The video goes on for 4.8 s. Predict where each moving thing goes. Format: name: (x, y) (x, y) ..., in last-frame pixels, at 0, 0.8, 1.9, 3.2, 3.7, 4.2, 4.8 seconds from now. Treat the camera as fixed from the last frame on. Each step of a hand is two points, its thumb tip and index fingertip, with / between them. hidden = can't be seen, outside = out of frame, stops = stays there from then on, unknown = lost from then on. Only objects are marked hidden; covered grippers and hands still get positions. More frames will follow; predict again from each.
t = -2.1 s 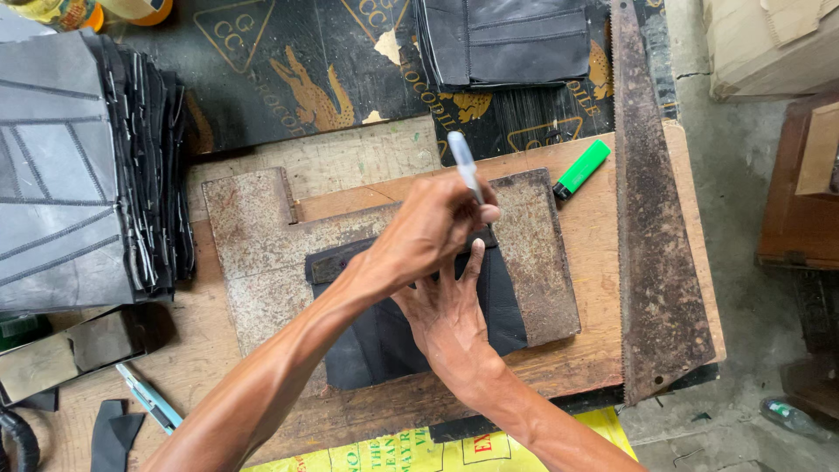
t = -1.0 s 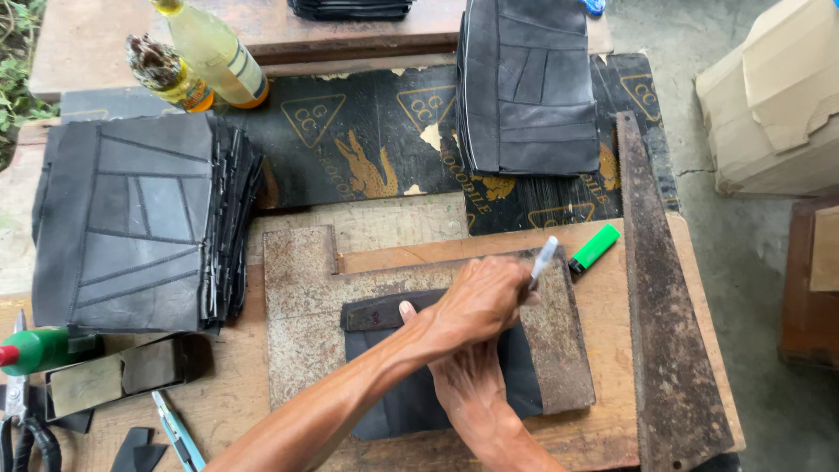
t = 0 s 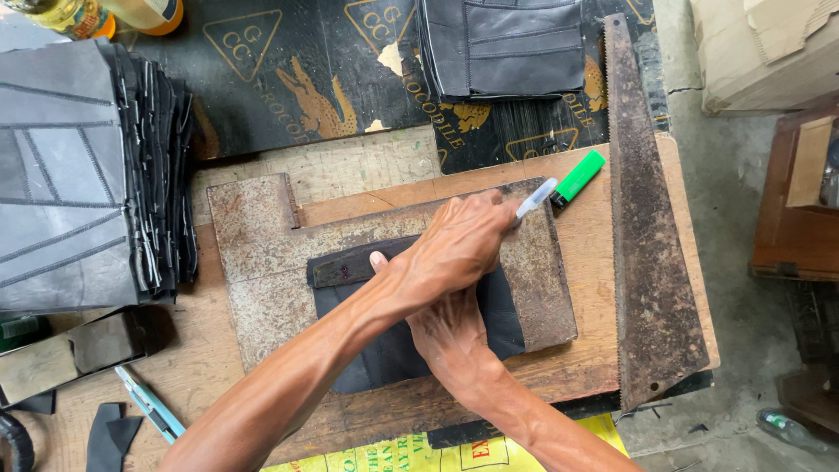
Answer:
white translucent pen: (528, 207) (487, 201) (342, 204) (320, 252) (362, 237) (266, 246) (361, 235)
left hand: (488, 238)/(506, 221) (478, 232)/(483, 219) (335, 226)/(324, 238) (311, 265)/(311, 263) (344, 250)/(344, 245) (304, 249)/(315, 248) (340, 254)/(344, 248)
right hand: (403, 289)/(385, 247) (419, 304)/(387, 263) (427, 295)/(373, 258) (402, 303)/(344, 269) (402, 306)/(356, 270) (409, 303)/(348, 270) (401, 305)/(346, 271)

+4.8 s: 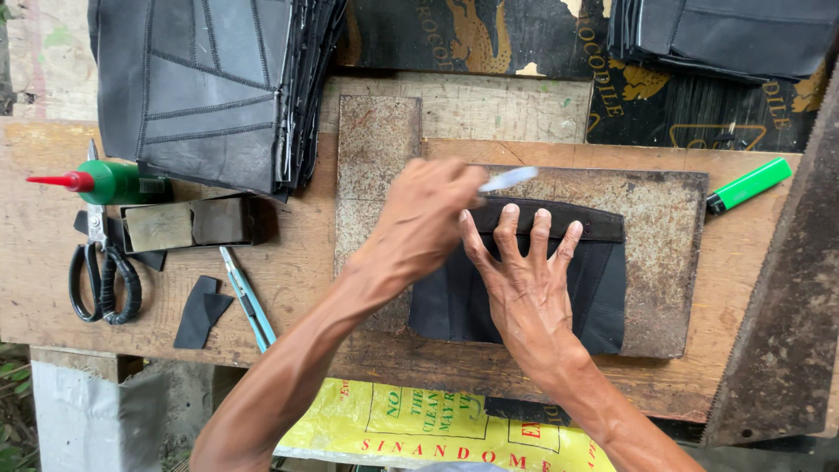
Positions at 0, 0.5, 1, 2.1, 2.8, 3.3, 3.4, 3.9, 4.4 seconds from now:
white translucent pen: (496, 184) (369, 209) (413, 214) (390, 202) (405, 194) (432, 224) (432, 224) (566, 218) (609, 235)
left hand: (467, 197)/(472, 191) (406, 213)/(408, 206) (420, 224)/(424, 215) (418, 207)/(420, 200) (440, 212)/(441, 206) (450, 224)/(451, 217) (451, 225)/(454, 216) (572, 231)/(589, 219) (576, 240)/(604, 228)
right hand: (508, 268)/(467, 217) (506, 269)/(464, 217) (508, 269)/(464, 218) (509, 271)/(464, 220) (504, 271)/(479, 221) (507, 271)/(483, 219) (504, 276)/(479, 223) (490, 282)/(500, 230) (483, 265)/(497, 223)

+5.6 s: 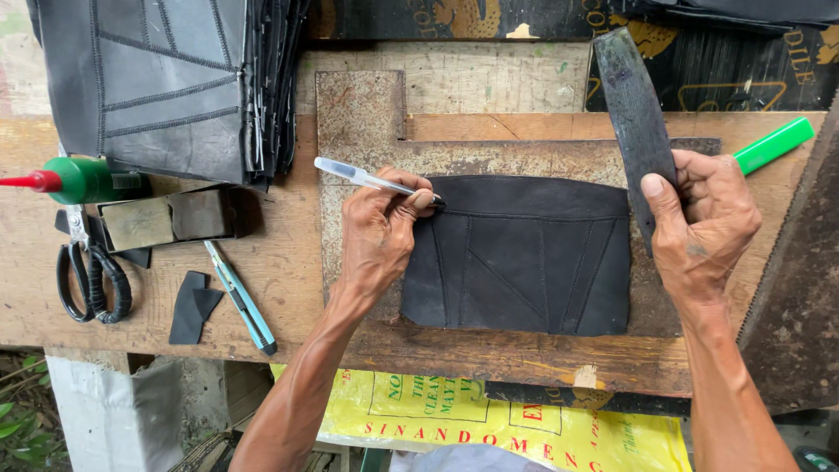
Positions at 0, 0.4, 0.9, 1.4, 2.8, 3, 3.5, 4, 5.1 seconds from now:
white translucent pen: (375, 182) (424, 234) (534, 166) (557, 172) (578, 189) (580, 199) (642, 222) (443, 174) outside
dark curved template strip: (640, 138) (637, 132) (633, 133) (630, 131) (632, 131) (631, 131) (634, 133) (701, 116) (804, 110)
black patchwork leather panel with diagonal seams: (518, 256) (518, 256) (518, 256) (518, 256) (518, 256) (518, 256) (518, 256) (513, 248) outside
left hand: (429, 192)/(428, 196) (439, 215)/(444, 207) (573, 192)/(577, 190) (584, 197)/(585, 192) (594, 210)/(600, 197) (587, 212)/(587, 207) (597, 225)/(618, 207) (436, 211)/(413, 165) outside
right hand: (652, 182)/(668, 169) (646, 175)/(664, 166) (647, 178)/(666, 163) (644, 174)/(662, 163) (642, 176)/(661, 161) (641, 175)/(662, 160) (641, 177)/(663, 162) (690, 165)/(712, 152) (777, 152)/(794, 141)

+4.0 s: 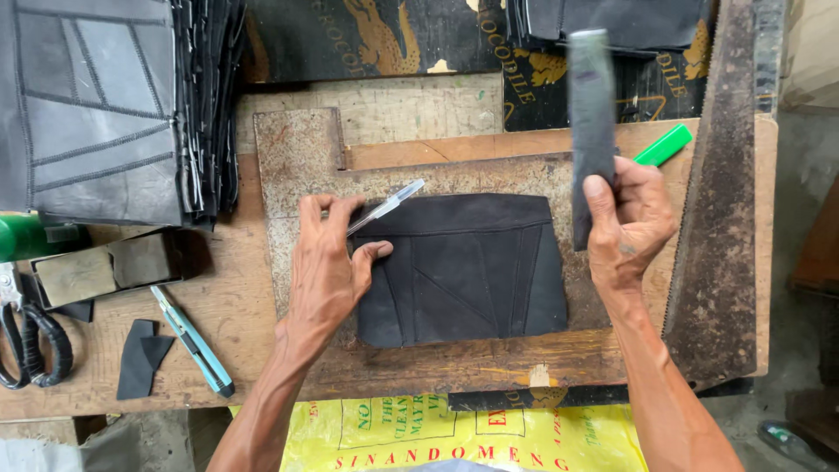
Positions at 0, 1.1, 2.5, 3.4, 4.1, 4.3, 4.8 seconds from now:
white translucent pen: (383, 210) outside outside (344, 161) (356, 192) (412, 228) (373, 163)
dark curved template strip: (593, 138) (667, 126) (528, 162) (617, 157) (475, 267) (470, 249) (450, 185)
black patchwork leather panel with diagonal seams: (458, 270) outside outside stops
black patchwork leather panel with small center patches: (79, 92) (79, 92) (79, 92) (455, 247) (439, 238) (450, 241) (450, 241)
left hand: (381, 245)/(354, 205) outside outside (359, 197)/(356, 187) (372, 222)/(369, 201) (389, 244)/(407, 240) (382, 197)/(378, 177)
right hand: (592, 179)/(609, 166) (655, 161)/(667, 151) (535, 189)/(550, 171) (645, 190)/(657, 158) (515, 273)/(503, 247) (510, 254)/(502, 215) (566, 174)/(548, 164)

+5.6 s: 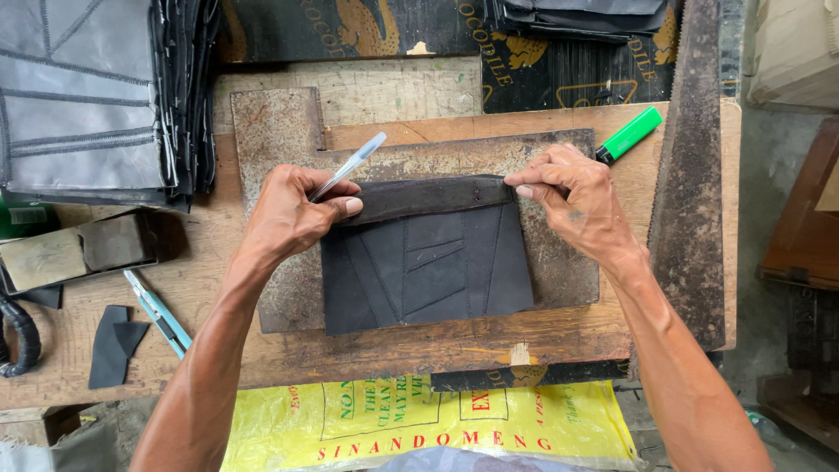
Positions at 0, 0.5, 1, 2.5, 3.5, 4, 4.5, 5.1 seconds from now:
white translucent pen: (345, 170) (348, 171) (363, 170) (378, 181) (377, 181) (386, 169) (516, 119) (559, 162)
dark curved template strip: (422, 198) (423, 198) (423, 201) (428, 203) (425, 204) (432, 198) (409, 209) (410, 208)
left hand: (358, 206)/(355, 190) (359, 209)/(355, 191) (350, 209)/(352, 191) (336, 197)/(358, 183) (329, 201)/(346, 197) (346, 206)/(343, 187) (531, 164)/(525, 170) (520, 196)/(528, 191)
right hand: (523, 191)/(509, 178) (518, 192)/(511, 179) (520, 189)/(518, 185) (526, 192)/(526, 183) (524, 192)/(493, 180) (464, 249)/(425, 198) (443, 260)/(413, 212) (434, 254)/(423, 209)

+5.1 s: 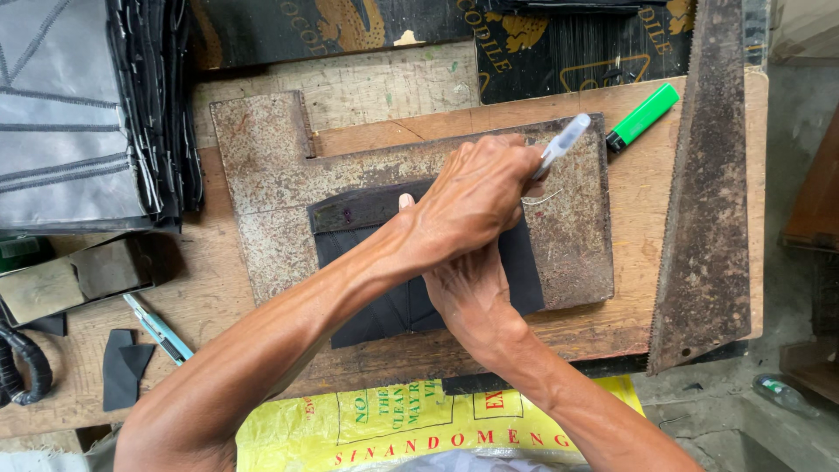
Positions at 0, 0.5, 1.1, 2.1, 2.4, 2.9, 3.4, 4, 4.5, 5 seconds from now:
white translucent pen: (556, 148) (549, 138) (477, 148) (503, 154) (239, 213) (244, 223) (344, 173) (391, 134) (416, 140) (449, 121)
dark curved template strip: (400, 205) (399, 207) (410, 205) (411, 208) (408, 216) (418, 210) stops
left hand: (515, 188)/(523, 182) (512, 165)/(522, 158) (474, 173)/(470, 174) (443, 172)/(433, 190) (293, 201)/(300, 204) (289, 218)/(296, 215) (361, 194)/(356, 186) (416, 163)/(422, 162) (430, 174)/(433, 164) (475, 157)/(482, 156)
right hand: (429, 251)/(413, 205) (429, 256)/(416, 208) (437, 263)/(404, 222) (435, 262)/(407, 221) (427, 262)/(376, 218) (422, 263)/(360, 222) (421, 268)/(370, 230) (418, 274)/(377, 237) stops

